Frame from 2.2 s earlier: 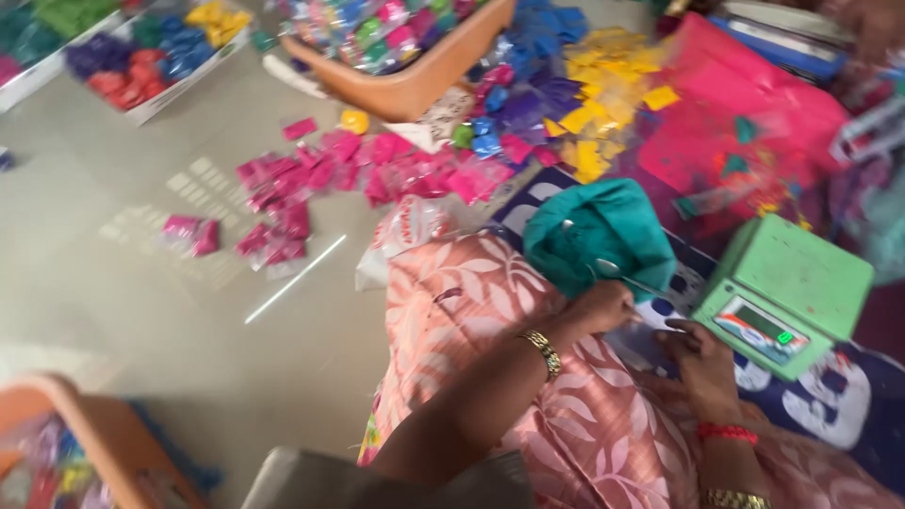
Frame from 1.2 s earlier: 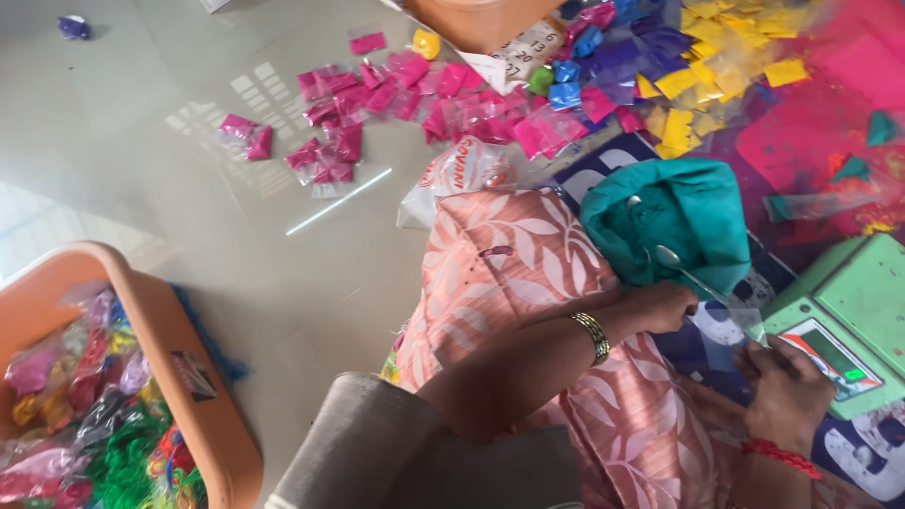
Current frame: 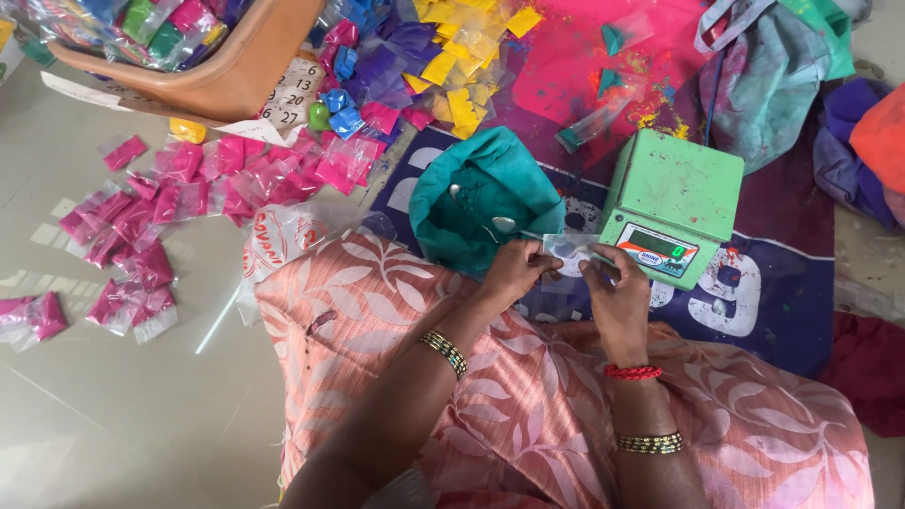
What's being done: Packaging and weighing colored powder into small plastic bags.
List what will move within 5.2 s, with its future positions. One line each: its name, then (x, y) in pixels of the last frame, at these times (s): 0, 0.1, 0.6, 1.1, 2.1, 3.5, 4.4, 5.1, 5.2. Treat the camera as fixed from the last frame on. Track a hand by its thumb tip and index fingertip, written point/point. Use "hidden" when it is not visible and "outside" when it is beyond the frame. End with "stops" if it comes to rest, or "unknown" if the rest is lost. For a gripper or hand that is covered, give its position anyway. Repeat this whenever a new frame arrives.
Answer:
small clear plastic bag: (571, 253) (570, 252) (572, 260) (573, 253) (573, 249) (585, 246) (579, 252) (586, 251) (589, 254)
left hand: (561, 262)/(553, 269) (566, 263)/(552, 270) (566, 260)/(564, 261) (560, 255)/(556, 260) (568, 259)/(553, 263) (570, 254)/(567, 242) (571, 242)/(570, 249) stops
right hand: (584, 264)/(594, 247) (582, 267)/(589, 250) (598, 268)/(597, 254) (595, 266)/(598, 250) (587, 270)/(594, 251) (613, 266)/(618, 259) (600, 273)/(604, 261) (603, 273)/(602, 259) (608, 271)/(614, 251)

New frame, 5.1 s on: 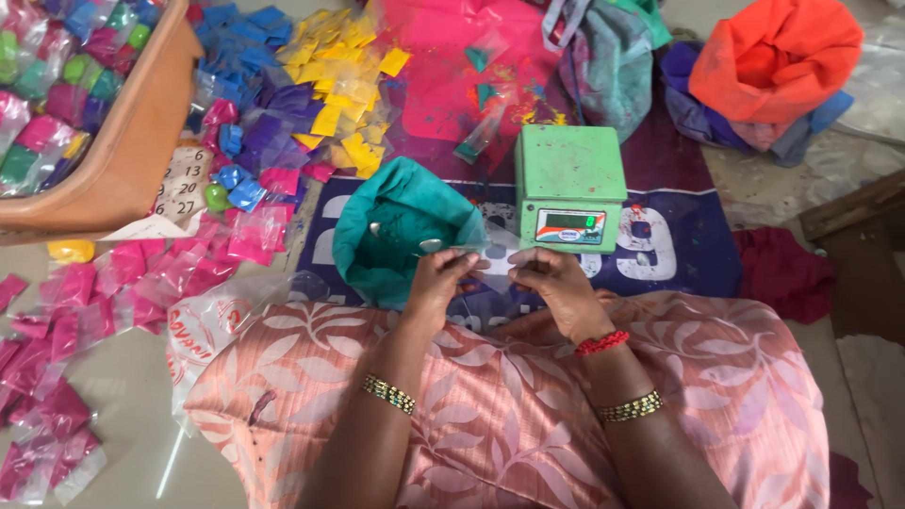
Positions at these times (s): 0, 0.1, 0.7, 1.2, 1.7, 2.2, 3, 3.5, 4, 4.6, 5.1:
small clear plastic bag: (495, 257) (499, 259) (497, 246) (501, 241) (497, 242) (495, 245) (471, 239) (492, 233) (491, 250) (483, 250) (486, 261)
left hand: (474, 256)/(481, 256) (475, 255)/(480, 259) (498, 261)/(485, 266) (493, 258)/(498, 259) (494, 254)/(484, 259) (499, 256)/(483, 261) (470, 234)/(470, 246) (502, 254)/(504, 245) (460, 224)/(480, 237) (481, 237)/(490, 251) (495, 272)/(489, 230)
right hand: (515, 273)/(511, 261) (518, 269)/(518, 251) (513, 254)/(507, 238) (521, 237)/(523, 230) (522, 244)/(514, 231) (516, 247)/(512, 233) (491, 258)/(492, 240) (515, 245)/(501, 243) (486, 275)/(480, 263) (486, 284)/(480, 260) (508, 287)/(499, 274)

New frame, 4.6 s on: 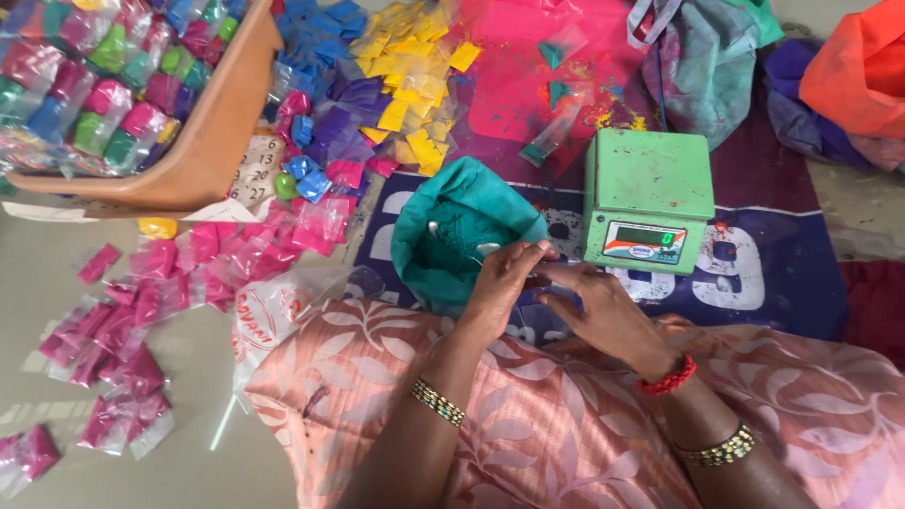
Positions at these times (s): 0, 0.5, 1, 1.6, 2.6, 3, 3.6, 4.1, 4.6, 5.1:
small clear plastic bag: (542, 260) (544, 273) (563, 274) (563, 273) (494, 227) (464, 217) (384, 169) (420, 234) stops
metal spoon: (491, 249) (491, 249) (491, 249) (491, 249) (491, 249) (491, 249) (491, 249) (463, 256) (548, 226) (627, 197)
left hand: (540, 246)/(548, 261) (555, 287)/(551, 240) (569, 332)/(571, 239) (564, 324)/(562, 241) (521, 241)/(501, 207) (492, 222)/(479, 199) (415, 175)/(409, 168) (446, 245)/(426, 248) (444, 250)/(427, 251) (444, 254)/(434, 250)
right hand: (543, 299)/(538, 271) (566, 303)/(557, 289) (570, 321)/(561, 319) (575, 316)/(553, 301) (698, 217)/(690, 175) (751, 195)/(741, 151) (581, 279)/(571, 262) (509, 257)/(504, 256) (524, 257)/(523, 257) (664, 210)/(658, 198)

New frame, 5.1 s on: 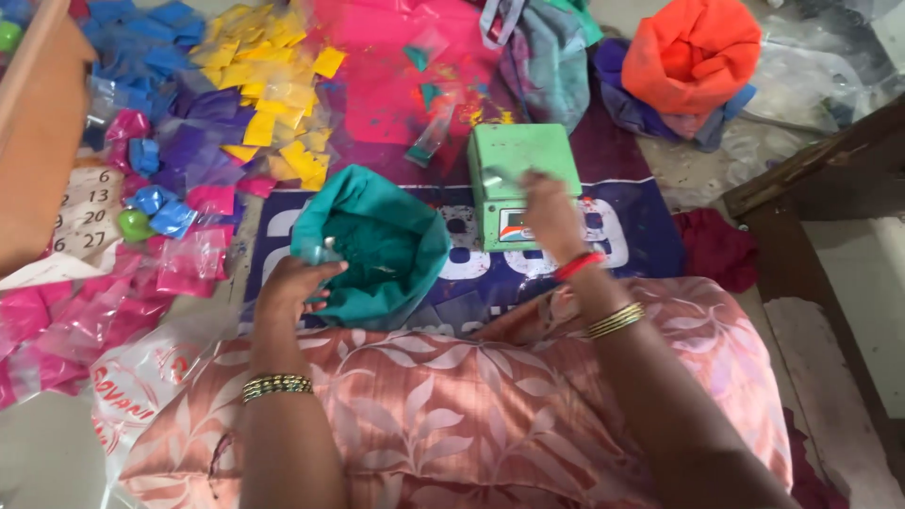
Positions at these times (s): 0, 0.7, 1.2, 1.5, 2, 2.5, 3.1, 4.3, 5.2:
small clear plastic bag: (320, 254) (312, 237) (307, 237) (308, 235) (306, 233) (306, 230) (283, 230) (285, 219) (246, 210)
teal cloth bag of powder: (372, 246) (372, 246) (372, 246) (372, 246) (372, 246) (372, 246) (378, 232) (369, 232) (356, 217)
metal spoon: (506, 178) (642, 243) stops
metal spoon: hidden hidden hidden (405, 222) (411, 232) (457, 244) (443, 281) stops
left hand: (346, 266)/(334, 266) (338, 245)/(331, 250) (335, 246)/(323, 255) (337, 245)/(323, 256) (332, 245)/(317, 251) (336, 241)/(326, 248) (311, 232)/(311, 239) (312, 224)/(312, 233) (270, 203)/(276, 203)
right hand: (536, 188)/(529, 178) (401, 259)/(394, 258) (392, 268)/(398, 261) (402, 248)/(405, 250) (404, 250)/(404, 249) (480, 256)/(481, 256) (375, 196)/(384, 163) (348, 321)/(348, 266) (341, 245)/(339, 237)

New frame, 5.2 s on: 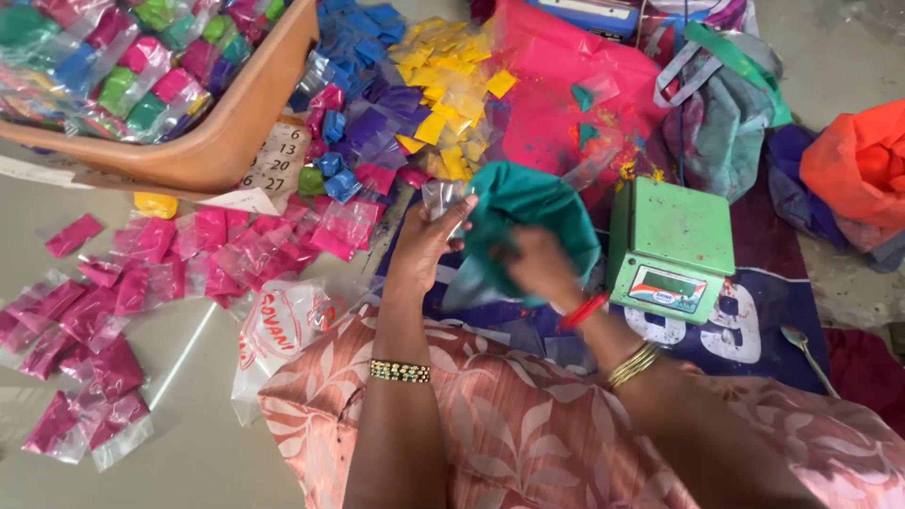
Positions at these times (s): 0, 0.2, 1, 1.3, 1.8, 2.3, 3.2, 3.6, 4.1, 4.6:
small clear plastic bag: (444, 199) (456, 213) (465, 229) (462, 229) (462, 226) (470, 230) (461, 232) (468, 231) (478, 237) (468, 225)
teal cloth bag of powder: (523, 235) (514, 252) (517, 259) (515, 264) (516, 260) (512, 260) (511, 263) (512, 264) (512, 270) (511, 258)
left hand: (470, 200)/(467, 200) (479, 218)/(474, 222) (488, 238)/(478, 248) (484, 237)/(475, 248) (485, 235)/(477, 247) (496, 242)/(488, 250) (486, 236)/(478, 247) (492, 243)/(481, 256) (502, 250)/(493, 254) (492, 235)/(483, 247)
right hand: (495, 254)/(492, 246) (471, 302)/(478, 292) (549, 223)/(551, 201) (556, 228)/(557, 202) (565, 214)/(577, 193) (555, 231)/(561, 215) (564, 217)/(560, 192) (563, 236)/(577, 220) (565, 230)/(570, 222) (557, 223)/(550, 219)

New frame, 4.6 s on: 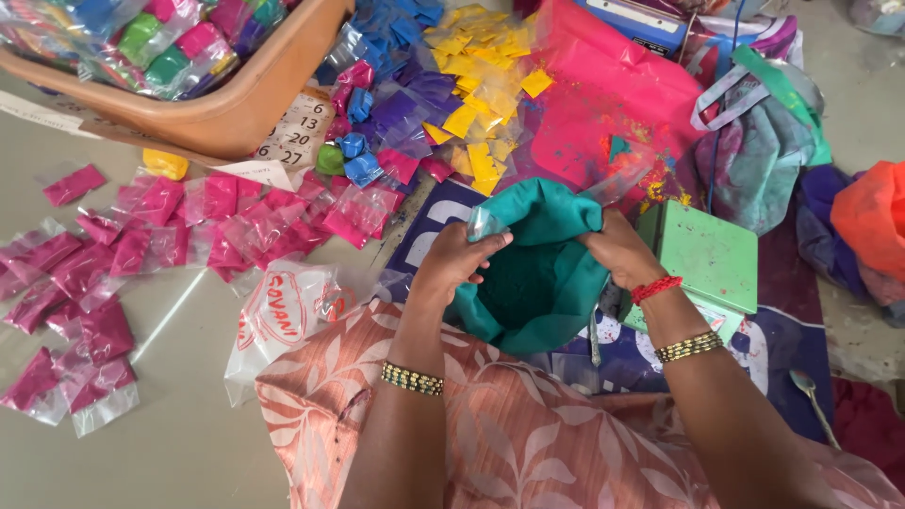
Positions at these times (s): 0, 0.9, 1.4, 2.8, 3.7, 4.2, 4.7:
teal cloth bag of powder: (532, 266) (524, 276) (526, 269) (515, 272) (528, 265) (532, 261) (571, 241)
right hand: (574, 233)/(567, 228) (564, 250)/(569, 236) (562, 243)/(557, 232) (555, 243)/(539, 246) (565, 240)/(595, 214) (460, 325)/(485, 288) (578, 230)/(573, 227)

